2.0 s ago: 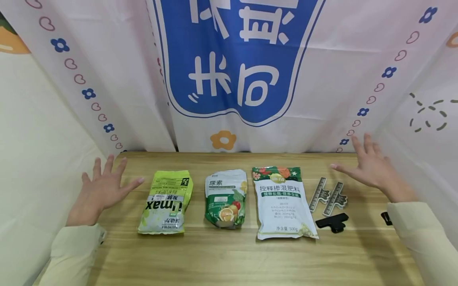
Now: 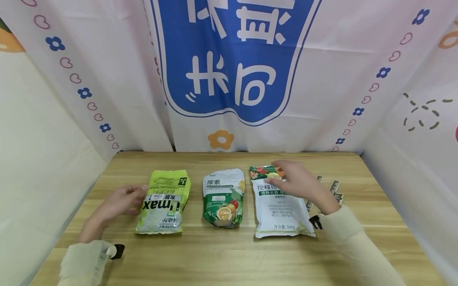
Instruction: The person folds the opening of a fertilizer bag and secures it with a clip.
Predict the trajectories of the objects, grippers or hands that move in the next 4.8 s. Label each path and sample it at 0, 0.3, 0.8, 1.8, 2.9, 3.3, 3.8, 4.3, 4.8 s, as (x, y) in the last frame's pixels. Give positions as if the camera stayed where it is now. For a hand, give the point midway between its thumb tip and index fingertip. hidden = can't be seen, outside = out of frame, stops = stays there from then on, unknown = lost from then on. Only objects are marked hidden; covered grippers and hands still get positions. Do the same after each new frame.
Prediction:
left hand: (140, 187) (141, 189) (145, 192) (149, 193) (149, 193) (149, 194) (148, 192) stops
right hand: (261, 172) (238, 178) (215, 185) (167, 207) stops

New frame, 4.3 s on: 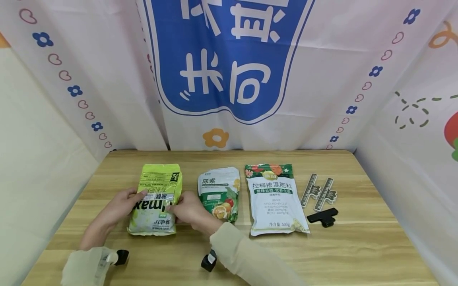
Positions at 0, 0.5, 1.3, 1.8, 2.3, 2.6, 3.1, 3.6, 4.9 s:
lime green fertilizer bag: (156, 199) (156, 200) (165, 201) (182, 206) (203, 213) (211, 218) (223, 222) (230, 222) (231, 228)
left hand: (137, 189) (140, 190) (147, 191) (162, 196) (180, 209) (191, 207) (203, 211) (210, 212) (213, 226)
right hand: (160, 206) (162, 207) (176, 206) (194, 211) (216, 217) (222, 223) (235, 229) (242, 227) (241, 230)

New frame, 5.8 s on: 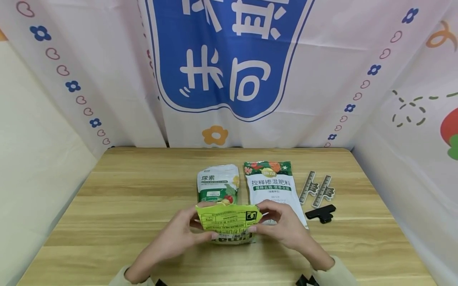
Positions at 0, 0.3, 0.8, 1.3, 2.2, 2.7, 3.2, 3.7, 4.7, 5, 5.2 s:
left hand: (213, 220) (214, 219) (217, 212) (226, 210) (245, 212) (239, 206) (237, 205) (235, 202) (231, 201) stops
right hand: (244, 220) (244, 221) (246, 220) (247, 219) (249, 218) (248, 216) (245, 213) (248, 211) (246, 213) (249, 210) (247, 206)

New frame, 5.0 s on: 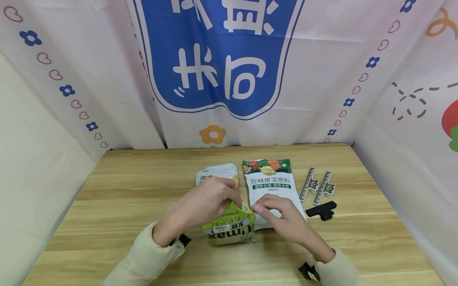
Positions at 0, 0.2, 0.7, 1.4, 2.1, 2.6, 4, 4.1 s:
left hand: (227, 201) (228, 202) (229, 204) (240, 210) (229, 206) (229, 208) (224, 204) (225, 204)
right hand: (246, 210) (245, 206) (239, 209) (240, 213) (240, 212) (241, 216) (235, 213) (235, 213)

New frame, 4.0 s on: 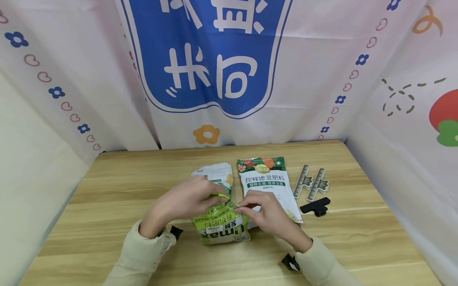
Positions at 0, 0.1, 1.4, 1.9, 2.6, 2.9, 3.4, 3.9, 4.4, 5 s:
right hand: (229, 212) (229, 212) (229, 210) (231, 207) (255, 198) (265, 197) (287, 196) (307, 197) (316, 206) (316, 210)

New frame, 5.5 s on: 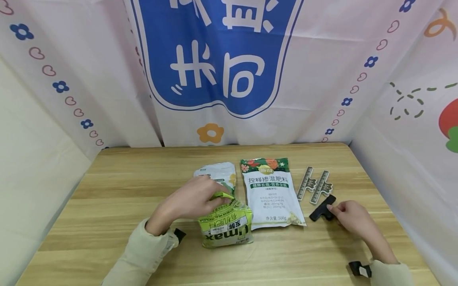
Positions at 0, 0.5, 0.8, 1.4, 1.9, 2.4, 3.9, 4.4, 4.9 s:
black plastic bag clip: (323, 208) (321, 204) (315, 202) (300, 198) (290, 194) (283, 201) (253, 203) (241, 206) (239, 206)
right hand: (326, 212) (320, 205) (313, 202) (297, 197) (291, 196) (283, 203) (257, 204) (245, 205) (246, 204)

